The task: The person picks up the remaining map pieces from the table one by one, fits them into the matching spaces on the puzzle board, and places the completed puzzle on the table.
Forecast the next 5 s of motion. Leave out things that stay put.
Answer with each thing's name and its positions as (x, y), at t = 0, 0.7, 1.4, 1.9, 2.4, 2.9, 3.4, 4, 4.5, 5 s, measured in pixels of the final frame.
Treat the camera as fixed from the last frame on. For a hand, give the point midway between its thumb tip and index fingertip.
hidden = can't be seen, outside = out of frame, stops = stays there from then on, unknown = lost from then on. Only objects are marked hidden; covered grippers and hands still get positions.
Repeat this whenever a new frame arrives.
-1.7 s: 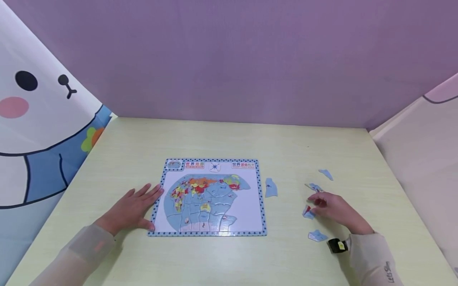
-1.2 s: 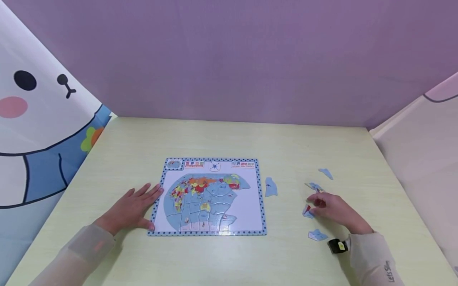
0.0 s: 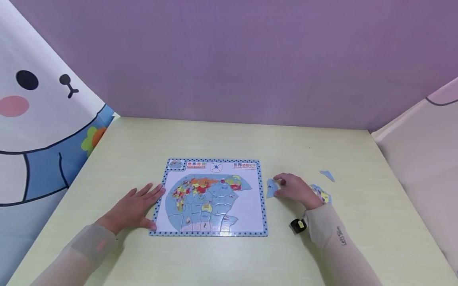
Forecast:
light blue ocean puzzle piece: (272, 189) (271, 188) (273, 192) (274, 195) (274, 195) (273, 195) (270, 198) (258, 202) (251, 207) (250, 210)
right hand: (273, 187) (268, 186) (271, 188) (272, 190) (274, 188) (274, 188) (270, 192) (259, 195) (252, 200) (250, 203)

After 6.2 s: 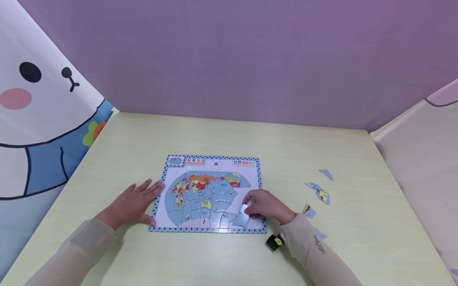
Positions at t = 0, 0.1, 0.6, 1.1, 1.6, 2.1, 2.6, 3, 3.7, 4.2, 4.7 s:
light blue ocean puzzle piece: (243, 217) (242, 217) (243, 209) (241, 203) (237, 204) stops
right hand: (242, 210) (241, 210) (243, 201) (241, 195) (238, 196) (237, 197) (237, 199) stops

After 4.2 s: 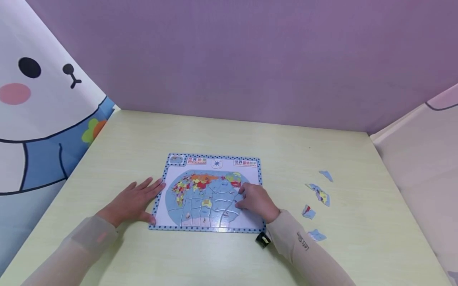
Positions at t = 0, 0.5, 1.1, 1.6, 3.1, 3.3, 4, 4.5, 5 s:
right hand: (235, 202) (236, 201) (238, 202) (238, 202) (268, 191) (271, 190) (287, 191) (298, 189) (310, 191)

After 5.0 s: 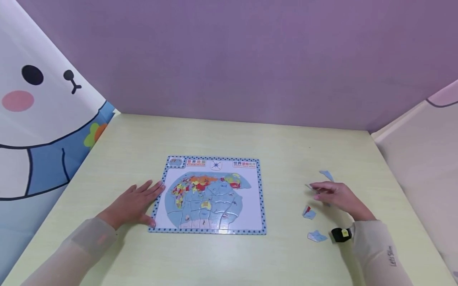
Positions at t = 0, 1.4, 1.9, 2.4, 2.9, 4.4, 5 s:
right hand: (310, 191) (324, 196) (324, 196) (323, 197) stops

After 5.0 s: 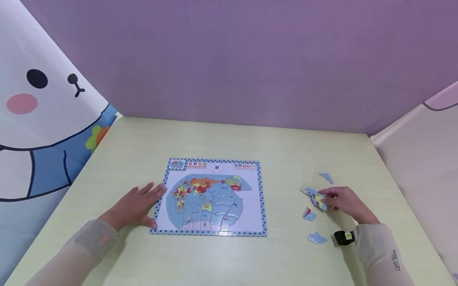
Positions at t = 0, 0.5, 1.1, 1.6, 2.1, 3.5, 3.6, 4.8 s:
South America puzzle piece: (317, 199) (313, 197) (308, 196) (302, 197) (298, 199) (270, 197) (270, 197) (256, 198)
right hand: (320, 198) (316, 197) (310, 196) (304, 198) (300, 198) (272, 195) (272, 196) (258, 196)

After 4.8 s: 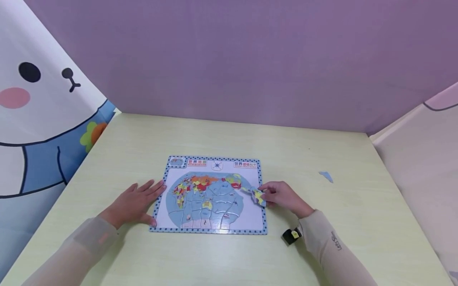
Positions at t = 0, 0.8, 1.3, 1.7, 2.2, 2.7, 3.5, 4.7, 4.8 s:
South America puzzle piece: (256, 196) (254, 197) (253, 196) (253, 196) (252, 197) (252, 198) (250, 200) stops
right hand: (258, 194) (255, 194) (254, 194) (254, 194) (253, 195) (253, 195) (250, 197) (249, 201) (249, 202)

